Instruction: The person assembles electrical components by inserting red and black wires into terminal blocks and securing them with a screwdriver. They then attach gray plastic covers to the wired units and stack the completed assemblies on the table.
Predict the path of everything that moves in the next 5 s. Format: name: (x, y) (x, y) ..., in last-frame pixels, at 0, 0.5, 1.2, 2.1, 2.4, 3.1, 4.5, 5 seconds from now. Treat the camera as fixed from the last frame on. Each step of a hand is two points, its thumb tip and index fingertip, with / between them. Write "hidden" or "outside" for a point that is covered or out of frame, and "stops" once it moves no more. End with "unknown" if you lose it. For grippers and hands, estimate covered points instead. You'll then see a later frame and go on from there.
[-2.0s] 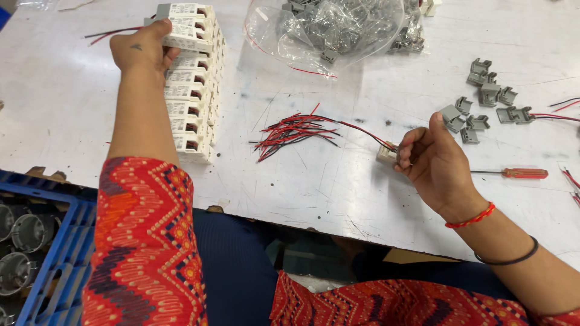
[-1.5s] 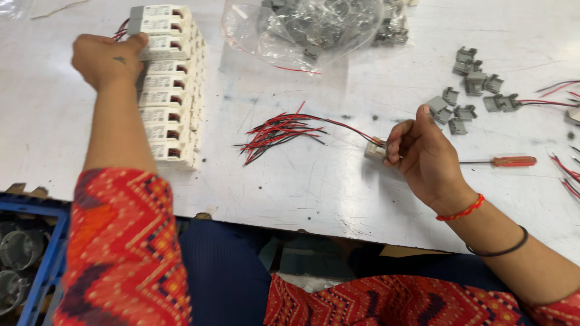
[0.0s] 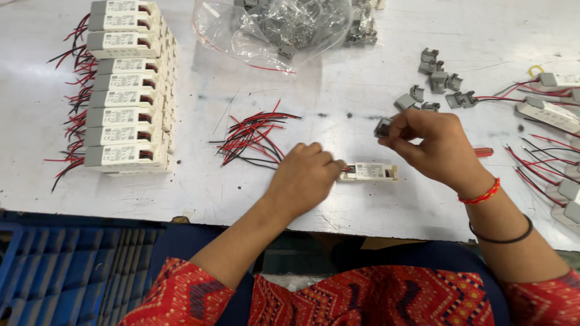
white driver module with wires: (368, 172) (376, 178) stops
red-handled screwdriver: (478, 152) (478, 152) (463, 153) (460, 158) (462, 161) (462, 161) (462, 157) (424, 150)
short black wire: hidden (302, 146) hidden (329, 157) (348, 164) (383, 215) hidden hidden
left hand: (339, 172)/(340, 169) (302, 156)/(305, 149) (349, 196)/(352, 189) (335, 160)/(339, 148) (347, 172)/(350, 161) (367, 201)/(372, 193) (346, 185)/(346, 180) (352, 184)/(352, 179)
right hand: (388, 142)/(397, 139) (381, 141)/(393, 139) (455, 155)/(460, 138) (459, 166)/(474, 151) (446, 179)/(451, 158) (382, 220)/(370, 212) (474, 170)/(483, 166) (429, 152)/(439, 138)

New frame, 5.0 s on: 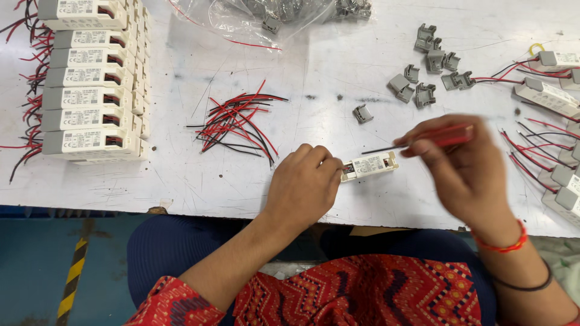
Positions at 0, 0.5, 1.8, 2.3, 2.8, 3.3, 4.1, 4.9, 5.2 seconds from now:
white driver module with wires: (366, 166) (367, 168) (360, 165) (361, 167) (364, 162) (358, 165) (349, 169) (354, 178) (351, 170)
gray plastic cover: (362, 114) (362, 114) (362, 114) (362, 114) (362, 114) (362, 114) (339, 150) (342, 168) (338, 156)
red-handled screwdriver: (417, 141) (397, 153) (380, 154) (382, 153) (438, 134) (440, 133) stops
left hand: (339, 175)/(339, 169) (339, 175)/(338, 173) (334, 177)/(345, 168) (340, 176)/(340, 174) (335, 179)/(337, 174) (320, 175)/(325, 173) (320, 174)/(321, 174) (317, 171)/(317, 171) (319, 171)/(317, 172)
right hand: (422, 142)/(433, 126) (398, 157)/(410, 131) (378, 156)/(394, 133) (378, 155)/(396, 134) (441, 137)/(465, 117) (400, 122)/(404, 104) (335, 159)/(340, 146) (353, 172)/(341, 152) (351, 155)/(354, 149)

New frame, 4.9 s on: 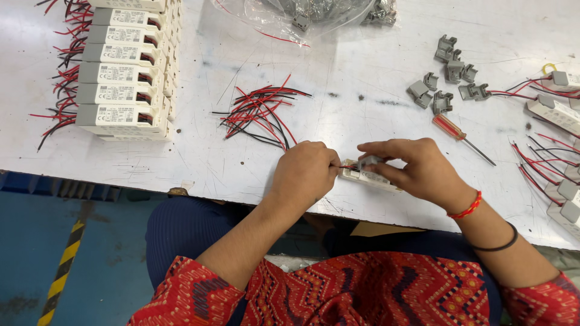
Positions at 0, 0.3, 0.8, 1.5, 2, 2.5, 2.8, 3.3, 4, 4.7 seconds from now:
white driver module with wires: (370, 177) (367, 169) (372, 167) (372, 167) (373, 168) (369, 168) (364, 166) (364, 167) (381, 167) (389, 166)
gray plastic cover: (368, 162) (365, 150) (358, 162) (355, 165) (354, 166) (352, 166) (349, 167) (351, 167) hidden hidden
left hand: (335, 167)/(334, 168) (337, 168)/(335, 168) (339, 167)/(336, 166) (340, 168)/(336, 168) (338, 168)/(336, 168) (358, 180)/(339, 157) (350, 180)/(342, 159) (352, 179)/(347, 157) (384, 185)/(363, 143) (389, 183)/(374, 138)
right hand: (372, 170)/(362, 149) (371, 153)/(375, 147) (363, 178)/(357, 160) (359, 181)/(354, 163) (360, 182)/(353, 165) (360, 180)/(352, 159) (359, 182)/(353, 154) (358, 180)/(355, 157) (425, 97)/(392, 145) (437, 83)/(409, 134)

